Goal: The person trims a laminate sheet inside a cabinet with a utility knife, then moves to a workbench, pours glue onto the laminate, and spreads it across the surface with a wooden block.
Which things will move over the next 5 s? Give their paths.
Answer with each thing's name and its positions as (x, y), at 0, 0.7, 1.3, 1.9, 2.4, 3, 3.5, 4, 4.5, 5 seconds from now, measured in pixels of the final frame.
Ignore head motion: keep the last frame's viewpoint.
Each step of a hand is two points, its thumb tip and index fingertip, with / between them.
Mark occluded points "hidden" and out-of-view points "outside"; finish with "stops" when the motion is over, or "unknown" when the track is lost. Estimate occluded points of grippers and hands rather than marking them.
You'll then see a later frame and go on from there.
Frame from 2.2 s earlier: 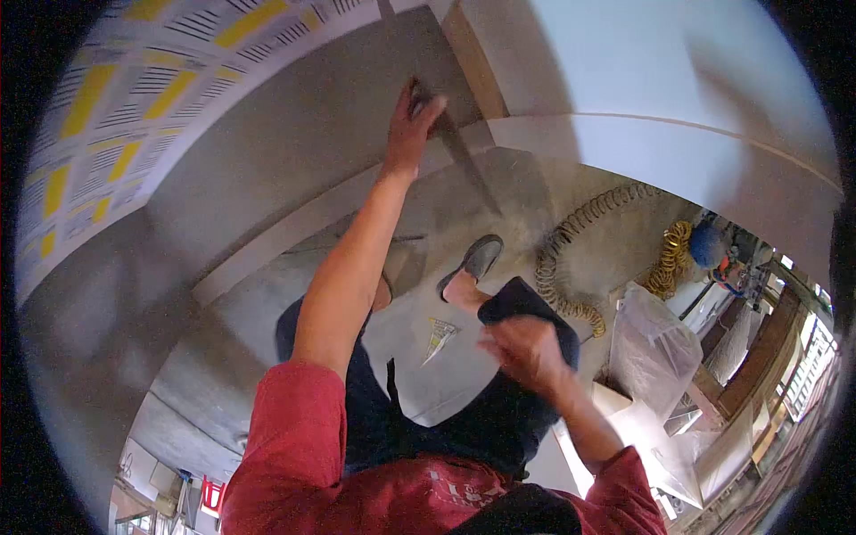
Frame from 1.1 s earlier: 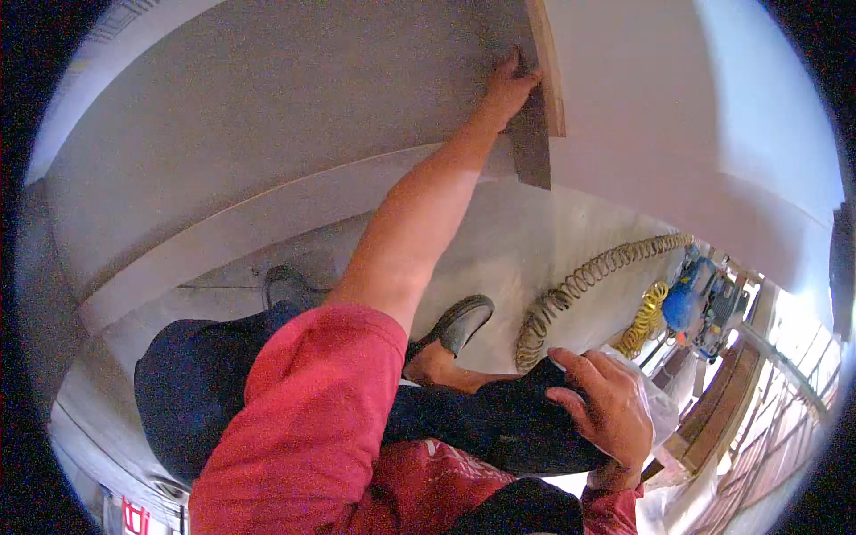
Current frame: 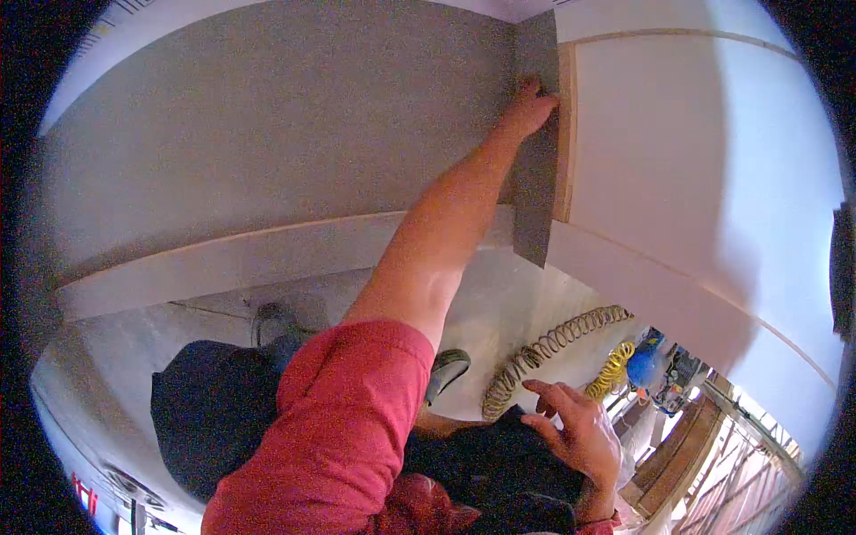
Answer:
gray laminate strip: (536, 138) (540, 149) (544, 170) (548, 186) (547, 177) (537, 159) (541, 148) (547, 142) (551, 144) (553, 160)
left hand: (558, 101)/(531, 77) (546, 133)/(539, 107) (543, 170)/(535, 138) (551, 185)/(539, 155) (545, 219)/(536, 190) (537, 228)/(529, 208) (555, 156)/(539, 135) (560, 86)/(552, 75) (554, 73)/(533, 53) (558, 121)/(539, 93)
right hand: (525, 418)/(533, 389) (528, 423)/(535, 385) (523, 446)/(533, 413) (522, 459)/(534, 427) (522, 465)/(533, 431) (518, 464)/(530, 430) (522, 462)/(534, 428) (529, 457)/(538, 420) (530, 453)/(536, 416) (524, 477)/(539, 441)

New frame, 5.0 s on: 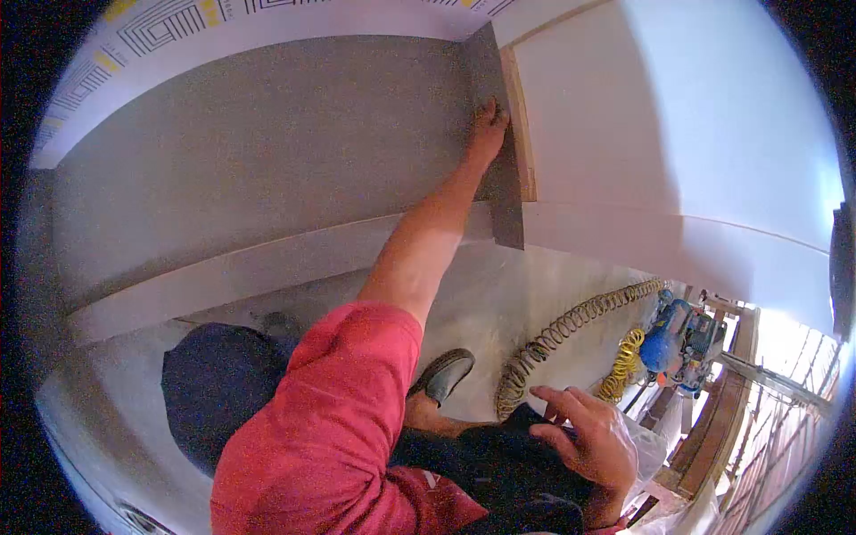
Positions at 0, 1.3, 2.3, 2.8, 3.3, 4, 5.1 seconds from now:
gray laminate strip: (496, 134) (506, 155) (506, 155) (455, 139) (474, 140) (497, 139) (493, 127)
short dark pencil: hidden hidden (710, 249) (652, 328) (618, 326) (597, 320) (528, 111)
left hand: (511, 115)/(492, 96) (470, 87)/(472, 88) (703, 255)/(721, 243) (450, 161)/(415, 146) (487, 152)/(469, 133) (516, 150)/(494, 125) (508, 115)/(491, 64)
right hand: (532, 433)/(540, 392) (627, 325)/(640, 273) (713, 273)/(696, 204) (646, 295)/(613, 261) (594, 303)/(570, 276) (569, 299)/(553, 283) (524, 115)/(523, 102)

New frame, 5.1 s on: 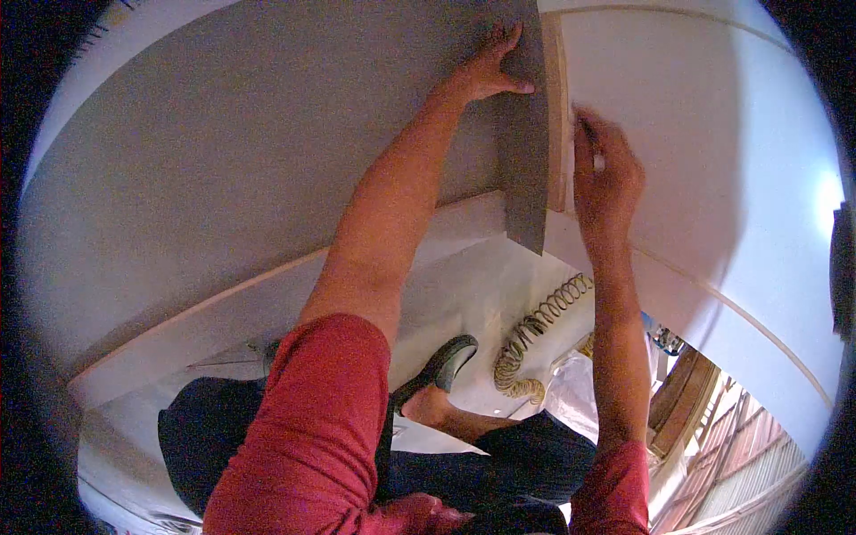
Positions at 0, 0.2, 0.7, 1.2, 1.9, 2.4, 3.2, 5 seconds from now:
gray laminate strip: (524, 118) (523, 114) (519, 105) (530, 118) (530, 142) (507, 122) (685, 458) hidden
short dark pencil: (584, 124) (577, 132) (562, 147) (549, 160) hidden hidden (669, 455) hidden
left hand: (534, 91)/(518, 24) (537, 94)/(518, 21) (539, 87)/(522, 15) (534, 86)/(513, 26) (552, 105)/(506, 52) (471, 100)/(454, 84) (681, 455)/(706, 451) unknown
right hand: (579, 129)/(579, 110) (551, 47)/(545, 20) (552, 33)/(539, 7) (550, 188)/(545, 161) (517, 416)/(513, 404) (539, 430)/(546, 419) (702, 451)/(707, 429) unknown

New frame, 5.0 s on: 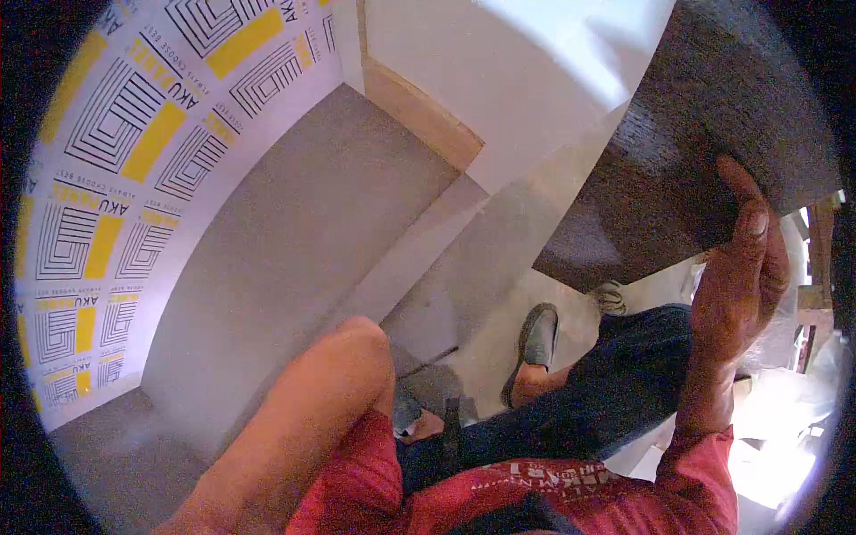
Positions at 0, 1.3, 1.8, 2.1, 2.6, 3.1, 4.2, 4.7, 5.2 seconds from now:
gray laminate strip: hidden (520, 65) (180, 178) (229, 205) (274, 154) (261, 144) (271, 121) (268, 130) (271, 130)

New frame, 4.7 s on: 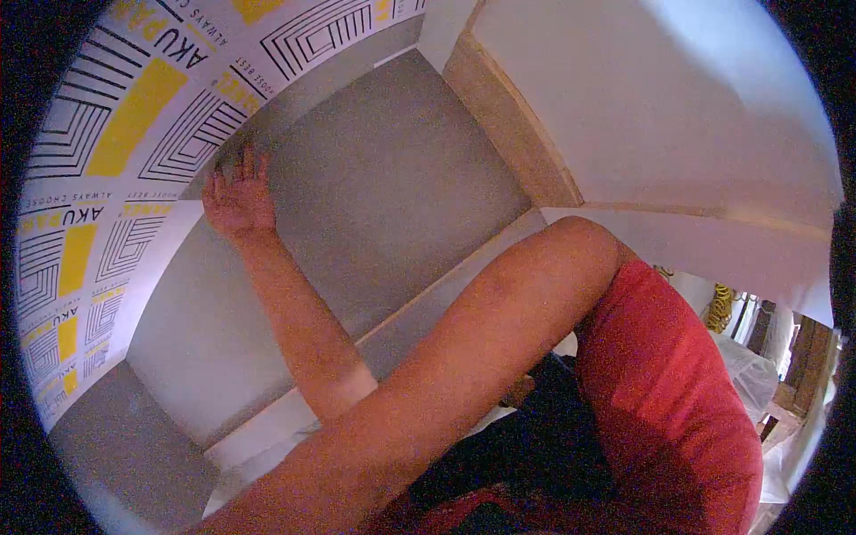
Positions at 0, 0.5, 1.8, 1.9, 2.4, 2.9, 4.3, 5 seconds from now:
gray laminate strip: (301, 96) (305, 97) (261, 122) (258, 124) (257, 135) (287, 105) (287, 106) (300, 98)
short dark pencil: hidden hidden (190, 189) (190, 189) (245, 132) (369, 50) (384, 52) (328, 110)
left hand: (208, 178)/(218, 153) (213, 177)/(218, 159) (191, 204)/(191, 177) (188, 206)/(189, 177) (198, 194)/(205, 168) (199, 193)/(205, 168) (195, 195)/(202, 177) (215, 184)/(207, 185)
right hand: (172, 389)/(156, 375) (192, 239)/(190, 220) (184, 197)/(184, 183) (183, 198)/(185, 184) (236, 142)/(238, 127) (357, 57)/(360, 45) (384, 38)/(381, 38) (330, 120)/(333, 103)

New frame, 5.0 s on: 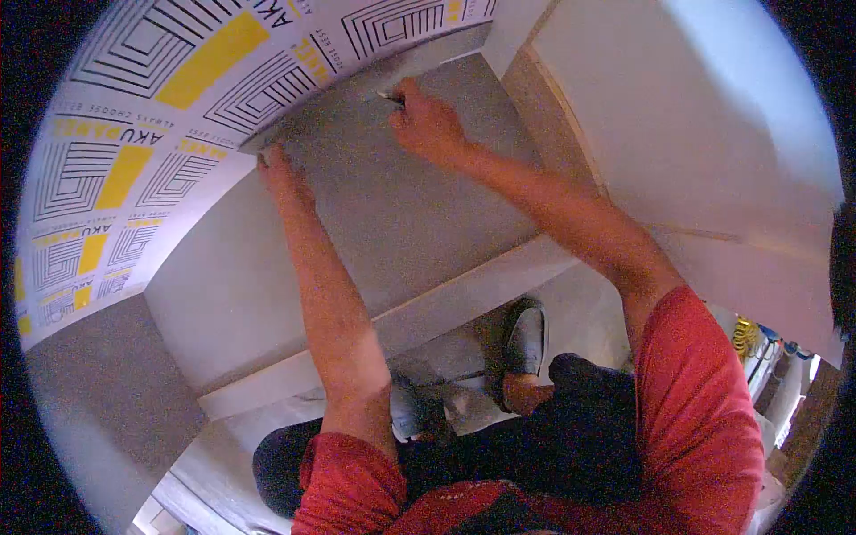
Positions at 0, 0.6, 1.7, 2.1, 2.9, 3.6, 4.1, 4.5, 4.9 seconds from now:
gray laminate strip: (368, 83) (341, 130) (230, 178) (219, 190) (204, 197) (206, 190) (207, 190) (203, 193) (206, 203)
short dark pencil: (395, 98) (353, 114) (367, 260) (315, 120) (153, 250) (158, 243) (283, 122) stops
left hand: (274, 145)/(266, 145) (255, 230)/(256, 223) (213, 183)/(218, 174) (203, 202)/(178, 228) (208, 199)/(186, 218) (212, 196)/(197, 201) (207, 191)/(175, 226) (202, 206)/(174, 234) (186, 224)/(173, 244)
right hand: (395, 107)/(400, 92) (365, 117)/(359, 110) (369, 271)/(365, 259) (290, 132)/(313, 114) (158, 256)/(159, 241) (159, 246)/(159, 235) (282, 134)/(285, 119) (287, 132)/(292, 123) (281, 129)/(288, 120)

